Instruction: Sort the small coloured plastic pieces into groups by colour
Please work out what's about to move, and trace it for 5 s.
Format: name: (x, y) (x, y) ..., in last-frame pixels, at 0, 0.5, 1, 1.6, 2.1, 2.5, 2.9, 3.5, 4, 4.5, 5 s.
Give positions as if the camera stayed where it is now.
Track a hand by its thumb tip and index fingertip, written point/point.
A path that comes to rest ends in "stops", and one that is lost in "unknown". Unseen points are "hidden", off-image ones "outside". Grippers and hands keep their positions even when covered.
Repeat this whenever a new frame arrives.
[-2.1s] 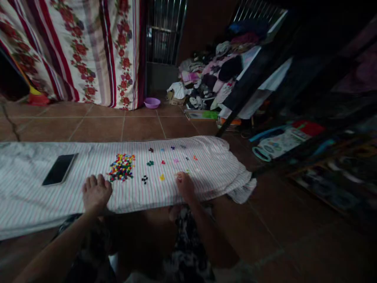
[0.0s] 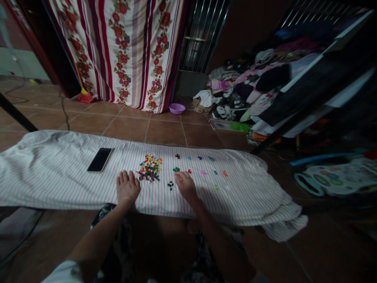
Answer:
small tan plastic piece: hidden hidden (135, 170) (154, 175) (187, 177) (204, 192) (202, 188) (201, 187) (201, 187) (200, 188) hidden
right hand: (177, 177)/(174, 175) (137, 171)/(134, 170) (134, 172)/(133, 173) (155, 177)/(153, 177) (189, 181)/(185, 178) (206, 195)/(206, 192) (204, 192)/(203, 188) (203, 191)/(200, 187) (202, 190)/(200, 188) (202, 190)/(200, 187) (195, 181)/(191, 178)

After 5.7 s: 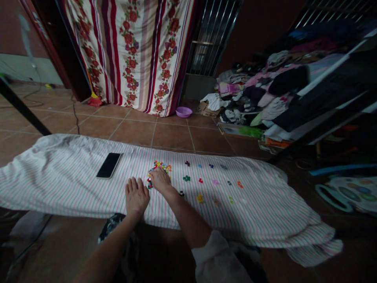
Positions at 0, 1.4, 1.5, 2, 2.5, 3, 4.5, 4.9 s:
small tan plastic piece: (150, 172) (203, 191) (214, 194) (217, 203) (217, 203) (217, 202) hidden hidden
right hand: (152, 175)/(150, 177) (205, 195)/(201, 191) (216, 198)/(211, 194) (222, 207)/(218, 203) (221, 210)/(219, 201) (219, 209)/(216, 199) (219, 207)/(215, 201) (215, 206)/(212, 200)

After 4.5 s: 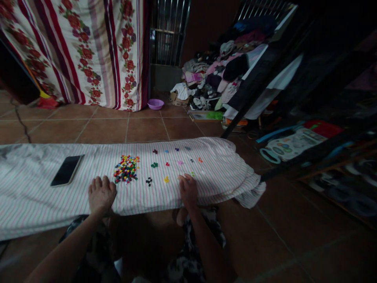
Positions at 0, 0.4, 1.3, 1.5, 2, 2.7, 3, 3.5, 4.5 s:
small dark grey plastic piece: hidden hidden hidden hidden hidden hidden hidden (122, 164) (135, 172)
right hand: (182, 181)/(180, 178) (177, 181)/(176, 177) (121, 176)/(119, 172) (120, 175)/(118, 169) (121, 181)/(119, 177) (123, 175)/(119, 174) (124, 171)/(119, 172) (122, 165)/(120, 166) (137, 174)/(136, 177)

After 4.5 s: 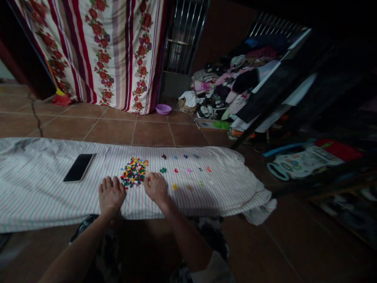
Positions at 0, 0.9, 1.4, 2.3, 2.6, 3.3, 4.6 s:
small dark grey plastic piece: (145, 176) (200, 172) (201, 168) (199, 169) stops
right hand: (148, 178)/(147, 181) (201, 175)/(197, 173) (205, 170)/(201, 168) (202, 170)/(198, 168) stops

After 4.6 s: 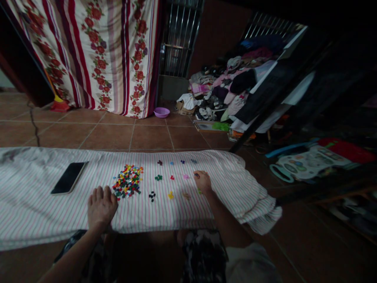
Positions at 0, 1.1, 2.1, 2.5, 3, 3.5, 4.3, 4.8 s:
right hand: (196, 177)/(193, 175) (201, 175)/(197, 171) (130, 186)/(124, 185) (125, 181)/(122, 182) (125, 184)/(123, 184) (125, 183)/(124, 185) (127, 179)/(123, 177) (131, 179)/(127, 176)

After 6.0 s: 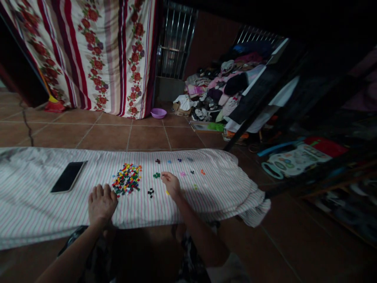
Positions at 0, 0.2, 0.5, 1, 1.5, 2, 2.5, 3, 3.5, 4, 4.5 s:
small dark grey plastic piece: (162, 175) (174, 175) (190, 173) (197, 170) (193, 170) (192, 171) (192, 171) (192, 172) hidden hidden hidden
right hand: (164, 177)/(162, 174) (175, 177)/(172, 174) (190, 175)/(188, 173) (198, 173)/(194, 170) (196, 173)/(191, 169) (195, 174)/(189, 169) (195, 174)/(189, 168) (196, 173)/(191, 167) (185, 167)/(180, 163) (136, 175)/(130, 175) (120, 173)/(118, 175)

